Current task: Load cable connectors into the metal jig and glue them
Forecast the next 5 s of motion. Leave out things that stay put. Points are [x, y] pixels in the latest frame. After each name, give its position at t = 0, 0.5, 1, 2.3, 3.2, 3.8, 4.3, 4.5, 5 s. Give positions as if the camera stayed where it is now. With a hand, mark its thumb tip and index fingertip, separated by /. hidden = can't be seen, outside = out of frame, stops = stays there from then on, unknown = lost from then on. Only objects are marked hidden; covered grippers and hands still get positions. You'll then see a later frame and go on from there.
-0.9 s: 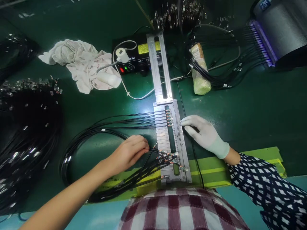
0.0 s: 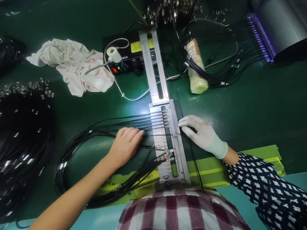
looped bundle of black cables with metal connectors: [98, 131] [98, 130] [99, 130] [90, 138] [96, 132] [100, 131] stops
left hand: [140, 138]/[144, 133] [137, 139]/[149, 132] [140, 135]/[155, 131] [145, 150]/[148, 145] [149, 139]/[157, 135] [148, 141]/[157, 134] [146, 149]/[155, 143] [147, 147]/[156, 139] [148, 144]/[158, 138]
right hand: [183, 127]/[178, 128] [183, 126]/[178, 127] [183, 126]/[177, 127] [173, 173]/[169, 169] [184, 128]/[179, 129] [183, 128]/[178, 129] [183, 128]/[178, 128] [183, 129]/[179, 129] [185, 134]/[175, 132]

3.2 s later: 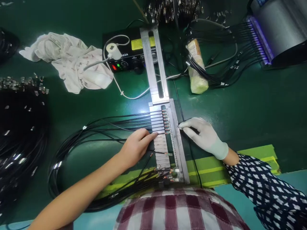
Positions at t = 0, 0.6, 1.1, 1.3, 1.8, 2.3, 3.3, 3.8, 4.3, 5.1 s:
looped bundle of black cables with metal connectors: [95, 130] [99, 129] [98, 129] [98, 129] [99, 129] [94, 130] [88, 113] [85, 115] [90, 111] [96, 110]
left hand: [149, 138]/[157, 134] [148, 140]/[157, 133] [145, 148]/[155, 142] [146, 146]/[156, 138] [147, 143]/[158, 137] [147, 146]/[156, 137] [122, 160]/[125, 158] [130, 150]/[134, 146] [146, 147]/[152, 145] [150, 147]/[159, 141]
right hand: [184, 127]/[180, 128] [183, 128]/[179, 128] [183, 127]/[178, 127] [184, 128]/[179, 128] [185, 133]/[175, 132] [186, 137]/[173, 137] [184, 130]/[176, 126] [183, 133]/[176, 129] stops

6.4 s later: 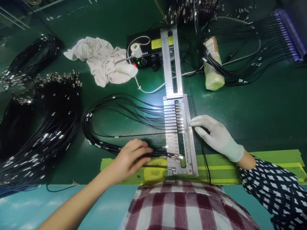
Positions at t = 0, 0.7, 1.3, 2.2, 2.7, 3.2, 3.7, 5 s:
left hand: [148, 159]/[154, 153] [160, 143]/[163, 141] [160, 141]/[171, 136] [162, 152]/[166, 146] [157, 148]/[163, 147] [164, 145]/[170, 141] [158, 148]/[169, 140] [156, 151]/[158, 150]
right hand: [196, 127]/[189, 126] [197, 127]/[189, 126] [197, 126]/[189, 126] [197, 133]/[190, 131] [197, 133]/[191, 133] [197, 133]/[191, 132] [197, 132]/[190, 132] [199, 136]/[192, 136]

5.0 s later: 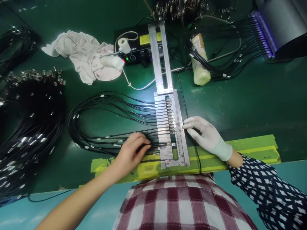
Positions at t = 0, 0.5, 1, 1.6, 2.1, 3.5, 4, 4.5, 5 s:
looped bundle of black cables with metal connectors: [103, 100] [106, 98] [107, 97] [110, 97] [110, 97] [104, 100] [105, 99] [108, 99] [109, 99]
left hand: [149, 145]/[151, 145] [153, 147]/[159, 145] [149, 142]/[163, 137] [148, 140]/[163, 137] [149, 146]/[162, 136] [145, 155]/[147, 157] [154, 147]/[161, 142] [153, 147]/[163, 140] [158, 147]/[167, 141]

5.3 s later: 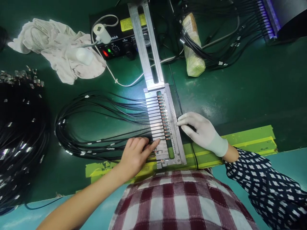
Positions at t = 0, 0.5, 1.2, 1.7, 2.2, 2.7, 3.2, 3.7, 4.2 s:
looped bundle of black cables with metal connectors: [89, 101] [82, 105] [76, 104] [75, 105] [81, 98] [85, 97] [86, 97] [83, 98] [82, 101]
slotted metal jig: [156, 91] [157, 93] [153, 83] stops
left hand: [147, 148]/[157, 140] [157, 145]/[168, 137] [148, 140]/[157, 131] [134, 151]/[138, 150] [140, 142]/[153, 134] [144, 140]/[155, 132] [145, 138]/[156, 132] [145, 142]/[154, 134] [140, 157]/[143, 155]
right hand: [182, 125]/[177, 126] [181, 167]/[177, 153] [179, 152]/[176, 144] [180, 125]/[174, 120] [179, 117]/[174, 116] [180, 116]/[174, 116] [179, 116]/[174, 116] [179, 117]/[174, 117] [179, 122]/[174, 122]

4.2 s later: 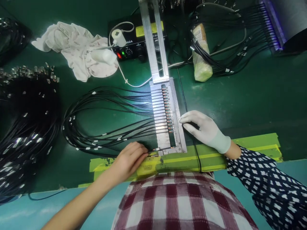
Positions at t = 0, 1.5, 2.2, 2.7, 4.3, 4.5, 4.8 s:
left hand: [144, 155]/[147, 154] [152, 144]/[162, 136] [145, 151]/[145, 150] [157, 145]/[164, 142] [119, 156]/[120, 154] [129, 158]/[133, 150] [156, 149]/[165, 143]

